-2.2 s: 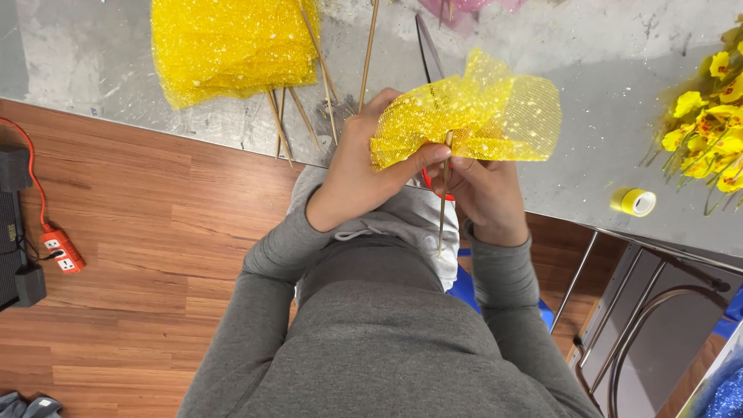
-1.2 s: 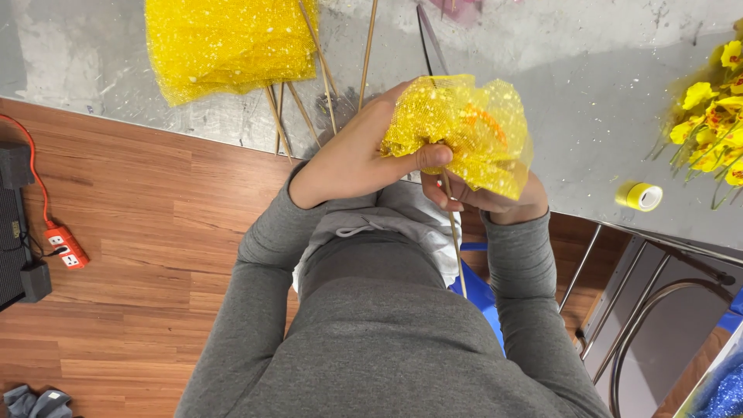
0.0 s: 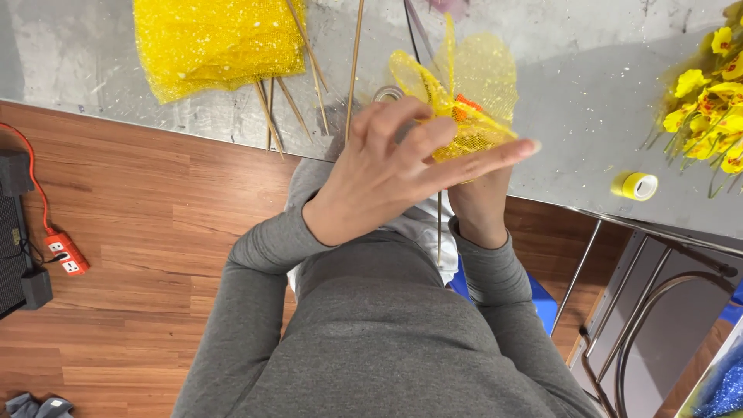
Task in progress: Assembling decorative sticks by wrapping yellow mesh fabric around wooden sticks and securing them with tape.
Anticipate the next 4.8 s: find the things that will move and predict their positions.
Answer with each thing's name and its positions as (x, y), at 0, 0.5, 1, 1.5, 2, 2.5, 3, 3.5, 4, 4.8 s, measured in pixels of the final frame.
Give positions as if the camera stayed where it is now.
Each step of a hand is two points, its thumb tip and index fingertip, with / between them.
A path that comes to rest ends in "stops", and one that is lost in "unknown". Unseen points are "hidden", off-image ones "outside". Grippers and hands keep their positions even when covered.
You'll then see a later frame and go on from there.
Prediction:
yellow mesh on a wooden stick: (462, 107) (456, 108) (464, 129) (462, 107) (469, 121) (470, 89) (489, 67) (469, 103) (475, 96) (501, 81)
clear tape roll: (389, 99) (389, 99) (389, 99) (389, 99) (389, 99) (392, 107) (393, 113) (415, 154) (443, 180) (449, 145)
left hand: (444, 122)/(513, 145) (441, 213)/(412, 140) (451, 92)/(472, 82) (463, 157)/(461, 135) (461, 140)/(453, 111) (406, 103)/(416, 82) (409, 137)/(398, 90) (430, 173)/(415, 134) (422, 176)/(424, 172) (405, 204)/(412, 208)
right hand: (433, 140)/(436, 126) (451, 138)/(453, 125) (465, 161)/(462, 140) (463, 151)/(457, 145) (456, 154)/(453, 150) (461, 136)/(461, 116) (473, 111)/(479, 87) (477, 130)/(472, 108) (476, 142)/(490, 167) (499, 123)/(499, 120)

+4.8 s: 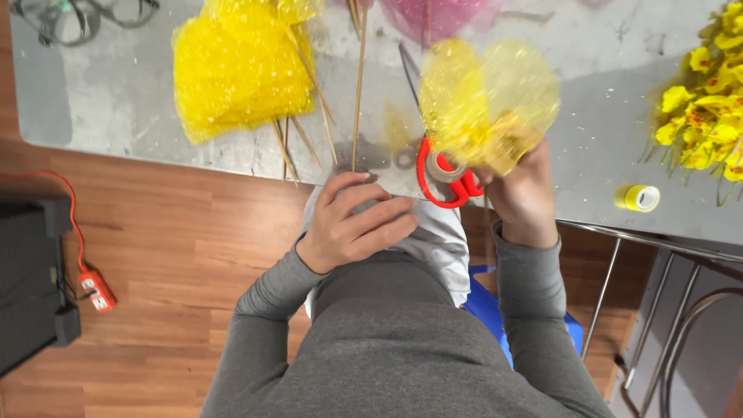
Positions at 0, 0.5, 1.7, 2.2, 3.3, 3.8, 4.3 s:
yellow mesh on a wooden stick: (488, 107) (442, 125) (399, 138) (416, 138) (393, 167) (391, 157) (424, 147)
clear tape roll: (445, 165) (448, 222) hidden hidden (445, 207) hidden hidden
left hand: (405, 217)/(412, 222) (449, 249)/(439, 249) (443, 178)/(451, 192) (457, 170)/(472, 171) (448, 174)/(439, 175) (436, 154)/(436, 166) (443, 225)/(411, 134)
right hand: (489, 144)/(489, 141) (482, 155)/(475, 159) (448, 182)/(465, 201) (453, 182)/(472, 194) (454, 196)/(465, 185) (459, 191)/(465, 174) (478, 180)/(487, 178)

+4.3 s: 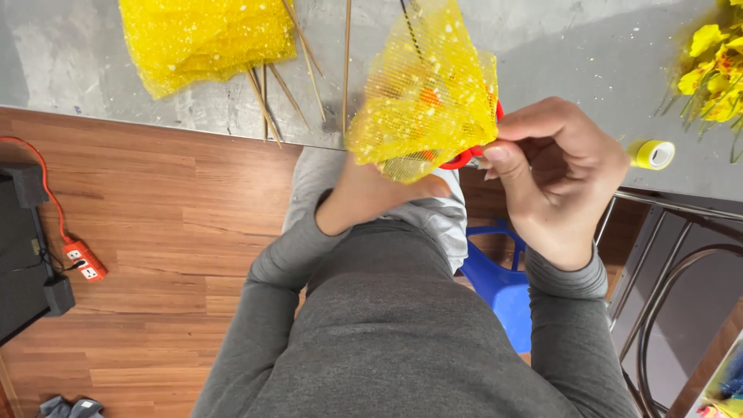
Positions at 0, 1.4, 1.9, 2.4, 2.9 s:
yellow mesh on a wooden stick: (427, 99) (466, 91) (466, 80) (467, 74) (439, 77)
clear tape roll: hidden (408, 137) (390, 132) (390, 134) hidden
left hand: (446, 192)/(411, 85) (445, 121)/(443, 125) (460, 131)/(459, 128) (446, 121)/(417, 132) (439, 129)/(436, 113)
right hand: (490, 139)/(501, 136) (467, 132)/(493, 100) (471, 126)/(460, 148) (469, 114)/(456, 139) (453, 144)/(450, 114)

